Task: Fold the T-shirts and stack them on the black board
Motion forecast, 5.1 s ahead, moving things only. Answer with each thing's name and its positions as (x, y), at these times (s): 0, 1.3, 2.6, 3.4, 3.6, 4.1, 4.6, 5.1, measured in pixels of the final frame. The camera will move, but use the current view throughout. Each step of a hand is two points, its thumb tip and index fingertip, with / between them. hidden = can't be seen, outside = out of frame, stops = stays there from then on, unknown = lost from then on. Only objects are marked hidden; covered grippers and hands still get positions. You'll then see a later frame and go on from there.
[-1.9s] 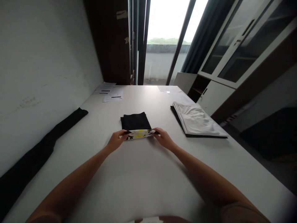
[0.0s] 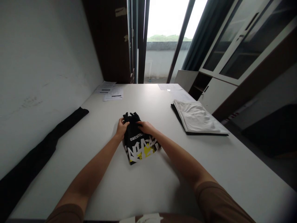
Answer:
black T-shirt with white and yellow print: (137, 139) (144, 134) (193, 114) (195, 115) (196, 115) (196, 116) (197, 115) (199, 116)
left hand: (129, 122)/(127, 118) (123, 118)/(129, 121) (133, 123)/(137, 125) (136, 125)/(137, 126) stops
right hand: (139, 127)/(135, 123) (143, 120)/(144, 122) (195, 111)/(198, 110) (206, 114)/(209, 113) (208, 115)/(210, 115) (191, 111)/(194, 107) (189, 107)/(190, 104) (194, 118)/(200, 113)

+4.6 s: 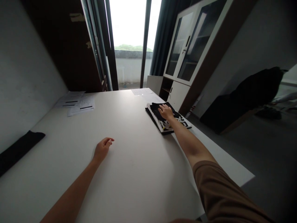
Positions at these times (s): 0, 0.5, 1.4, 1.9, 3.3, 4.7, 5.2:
black Nike T-shirt: (13, 152) (13, 152) (13, 152) outside (124, 178) (131, 189) (140, 196)
left hand: (111, 141)/(113, 141) (111, 141)/(114, 141) (94, 140)/(97, 139) outside (124, 158)/(126, 156) (113, 147)/(110, 138) (128, 157)/(128, 145)
right hand: (159, 109)/(160, 106) (165, 118)/(169, 113) (159, 126)/(159, 118) (152, 129)/(152, 119) (130, 124)/(129, 121) (125, 130)/(125, 130) (124, 129)/(125, 131)

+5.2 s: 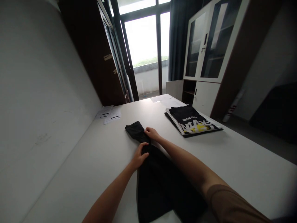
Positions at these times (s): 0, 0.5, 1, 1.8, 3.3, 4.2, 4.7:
black Nike T-shirt: (155, 169) (158, 170) (158, 172) (153, 171) (136, 147) (135, 144) (137, 157)
left hand: (149, 153)/(148, 144) (134, 147)/(137, 144) (130, 145)/(132, 144) (132, 146)/(128, 139) (117, 145)/(117, 145) (137, 149)/(139, 144) (137, 152)/(136, 153)
right hand: (145, 132)/(146, 134) (141, 135)/(141, 135) (139, 138)/(140, 135) (142, 130)/(144, 132) (148, 144)/(148, 146) (143, 150)/(147, 154) (135, 145)/(136, 148)

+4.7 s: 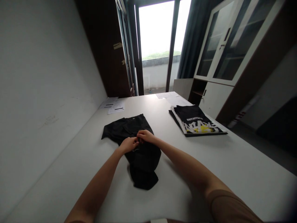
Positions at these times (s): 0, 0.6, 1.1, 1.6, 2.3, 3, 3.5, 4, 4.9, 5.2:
black Nike T-shirt: (138, 147) (135, 150) (130, 144) (133, 143) (144, 157) (142, 156) (141, 158) (141, 157) (147, 150) (145, 147)
left hand: (138, 143)/(137, 144) (126, 166)/(119, 168) (128, 155)/(126, 157) (142, 158)/(144, 149) (146, 149)/(148, 148) (124, 132)/(122, 129) (119, 134)/(116, 131) (107, 130)/(105, 128) (114, 121)/(113, 122) (114, 123)/(114, 122)
right hand: (137, 136)/(137, 139) (153, 128)/(151, 125) (160, 121)/(160, 119) (163, 121)/(165, 117) (161, 124)/(162, 118) (169, 116)/(167, 121) (156, 119)/(155, 124) (153, 128)/(153, 123) unknown

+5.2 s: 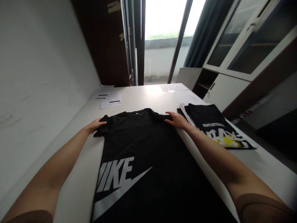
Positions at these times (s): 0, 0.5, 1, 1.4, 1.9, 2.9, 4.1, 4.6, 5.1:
black Nike T-shirt: (148, 162) (133, 160) (134, 160) (136, 159) (136, 162) stops
left hand: (107, 124)/(106, 121) (93, 120)/(92, 115) (124, 126)/(121, 120) (125, 126)/(122, 119) (121, 122)/(117, 118) (102, 127)/(100, 123) (119, 138)/(119, 131) (119, 137)/(119, 131) (134, 131)/(132, 124)
right hand: (167, 120)/(167, 113) (168, 118)/(167, 119) (171, 111)/(170, 109) (161, 115)/(160, 111) (155, 124)/(157, 118) (157, 123)/(159, 117) (149, 134)/(147, 126) (150, 132)/(148, 126) (143, 131)/(143, 123)

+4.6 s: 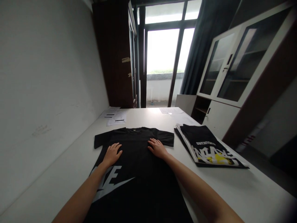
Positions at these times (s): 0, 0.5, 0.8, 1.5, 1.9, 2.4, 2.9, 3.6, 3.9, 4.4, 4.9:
left hand: (122, 151)/(122, 145) (136, 146)/(134, 140) (132, 145)/(131, 138) (129, 149)/(127, 142) (122, 147)/(120, 141) (127, 154)/(126, 146) (121, 151)/(118, 144) (124, 151)/(122, 144) (131, 159)/(131, 149) (137, 170)/(137, 157) outside
right hand: (149, 147)/(148, 142) (143, 146)/(144, 139) (143, 146)/(144, 140) (143, 148)/(143, 140) (147, 145)/(149, 139) (143, 148)/(143, 141) (142, 150)/(142, 142) (147, 146)/(148, 139) (147, 145)/(149, 139) (156, 139)/(157, 136) (170, 140)/(172, 134)

